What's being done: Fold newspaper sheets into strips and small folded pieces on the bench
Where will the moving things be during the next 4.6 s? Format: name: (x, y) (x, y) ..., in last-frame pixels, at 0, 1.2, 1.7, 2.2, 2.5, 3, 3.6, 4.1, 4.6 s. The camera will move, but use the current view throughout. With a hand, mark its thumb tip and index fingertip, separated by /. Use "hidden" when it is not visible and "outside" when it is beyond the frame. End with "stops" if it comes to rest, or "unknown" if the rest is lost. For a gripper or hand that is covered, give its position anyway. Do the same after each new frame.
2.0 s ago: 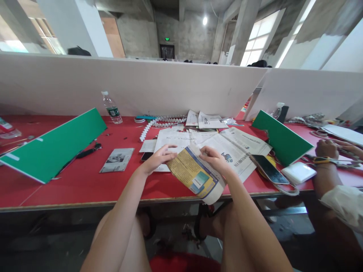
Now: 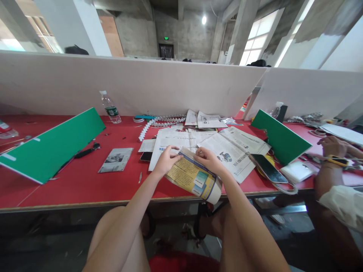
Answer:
folded newspaper sheet with yellow advert: (193, 176) (192, 177) (185, 152) (188, 154) (186, 155) (187, 155) (189, 162) (190, 172) (192, 171)
left hand: (185, 156)/(181, 151) (183, 151)/(183, 157) (164, 140)/(166, 141) (165, 140)/(168, 141) (167, 141)/(169, 144) (169, 142)/(168, 149) (173, 150)/(168, 157) (171, 163)/(176, 155) (184, 163)/(189, 164)
right hand: (194, 156)/(197, 158) (192, 157)/(193, 160) (207, 148)/(208, 143) (209, 147)/(204, 142) (209, 145)/(208, 145) (210, 144)/(211, 144) (207, 147)/(208, 147) (201, 156)/(202, 157) (204, 156)/(201, 154)

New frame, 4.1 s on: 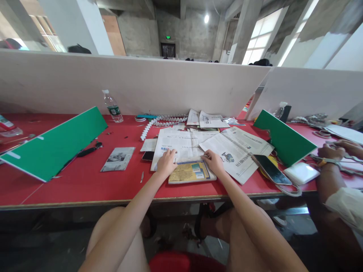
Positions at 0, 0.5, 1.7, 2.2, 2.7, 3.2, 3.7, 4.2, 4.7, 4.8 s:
folded newspaper sheet with yellow advert: (192, 172) (194, 171) (192, 174) (192, 174) (190, 174) (190, 175) (190, 162) (199, 156) (189, 176) (186, 178)
left hand: (173, 163)/(177, 155) (186, 163)/(191, 163) (190, 176)/(192, 165) (189, 177)/(191, 166) (200, 192)/(200, 184) (199, 186)/(200, 184) (188, 161)/(187, 164) (179, 153)/(178, 160) (173, 149)/(175, 153) (172, 151)/(174, 155)
right hand: (203, 156)/(204, 157) (206, 156)/(203, 154) (206, 179)/(195, 166) (222, 189)/(204, 182) (202, 198)/(200, 191) (210, 186)/(202, 185) (198, 156)/(192, 156) (219, 145)/(218, 142) (206, 157)/(202, 156) (205, 162)/(201, 161)

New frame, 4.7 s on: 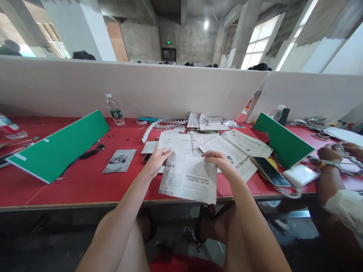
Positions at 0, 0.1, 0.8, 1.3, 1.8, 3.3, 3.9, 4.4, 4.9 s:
folded newspaper sheet with yellow advert: (189, 178) (186, 180) (189, 196) (181, 181) (171, 166) (195, 164) (190, 159) (198, 160) (192, 160)
left hand: (173, 151)/(176, 155) (173, 153)/(175, 157) (184, 163)/(185, 166) (173, 154)/(174, 156) (162, 145)/(161, 146) (176, 156)/(178, 155) (172, 150)/(168, 140) (174, 152)/(176, 147) (168, 152)/(176, 148)
right hand: (206, 159)/(202, 157) (205, 164)/(201, 163) (186, 167)/(184, 169) (199, 167)/(198, 170) (212, 158)/(209, 161) (213, 151)/(205, 156) (206, 159)/(207, 155) (213, 155)/(209, 155) (211, 164)/(207, 154)

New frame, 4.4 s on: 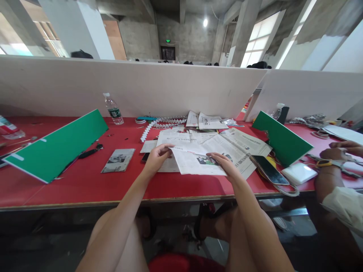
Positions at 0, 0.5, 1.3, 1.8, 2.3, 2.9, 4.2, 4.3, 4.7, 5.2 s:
folded newspaper sheet with yellow advert: (196, 159) (190, 159) (187, 160) (183, 167) (187, 172) (186, 181) (188, 186) (183, 191) (185, 187) (207, 175)
left hand: (173, 152)/(175, 147) (166, 151)/(174, 147) (177, 156)/(180, 143) (193, 166)/(192, 149) (195, 168)/(199, 151) (192, 159)/(197, 153) (185, 165)/(187, 168) (186, 164)/(189, 168) (186, 163)/(187, 167) (181, 161)/(181, 165)
right hand: (212, 154)/(207, 154) (210, 163)/(206, 153) (200, 161)/(197, 156) (195, 162)/(191, 158) (196, 161)/(194, 165) (201, 155)/(199, 149) (200, 157)/(199, 160) (194, 160)/(193, 163) (198, 156)/(198, 160) (226, 150)/(225, 153)

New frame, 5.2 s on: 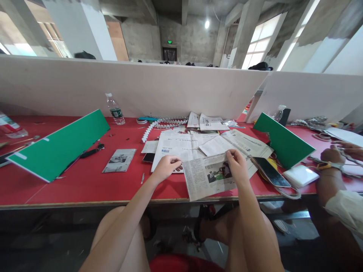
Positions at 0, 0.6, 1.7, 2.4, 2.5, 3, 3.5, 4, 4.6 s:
folded newspaper sheet with yellow advert: (208, 176) (199, 183) (192, 169) (195, 164) (198, 165) (197, 164) (193, 161) (193, 160) (195, 164)
left hand: (182, 162)/(182, 166) (186, 166)/(188, 168) (177, 156)/(178, 157) (180, 170)/(183, 153) (183, 172)/(184, 154) (182, 159)/(185, 159) (179, 161)/(180, 161) (182, 163)/(181, 161) (185, 166)/(185, 163)
right hand: (228, 152)/(226, 154) (215, 157)/(213, 160) (212, 163)/(207, 163) (211, 154)/(210, 156) (212, 153)/(210, 155) (217, 150)/(212, 155) (217, 162)/(214, 158) (219, 166)/(215, 156) (215, 163)/(213, 158)

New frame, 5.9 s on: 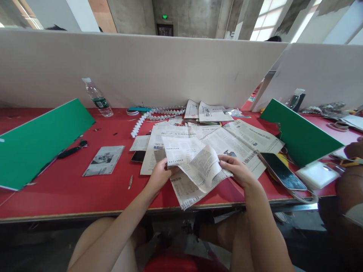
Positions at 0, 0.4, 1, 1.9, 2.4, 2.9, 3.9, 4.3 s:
folded newspaper sheet with yellow advert: (194, 168) (194, 167) (193, 172) (195, 176) (192, 178) (194, 181) (198, 178) (210, 187)
left hand: (181, 168)/(179, 159) (177, 160)/(176, 156) (172, 157)/(157, 145) (173, 162)/(159, 146) (172, 164)/(163, 145) (171, 165)/(159, 144) (186, 178)/(181, 150) (189, 188)/(201, 174)
right hand: (218, 162)/(212, 159) (218, 164)/(211, 158) (219, 169)/(209, 159) (224, 178)/(215, 158) (201, 170)/(201, 157) unknown

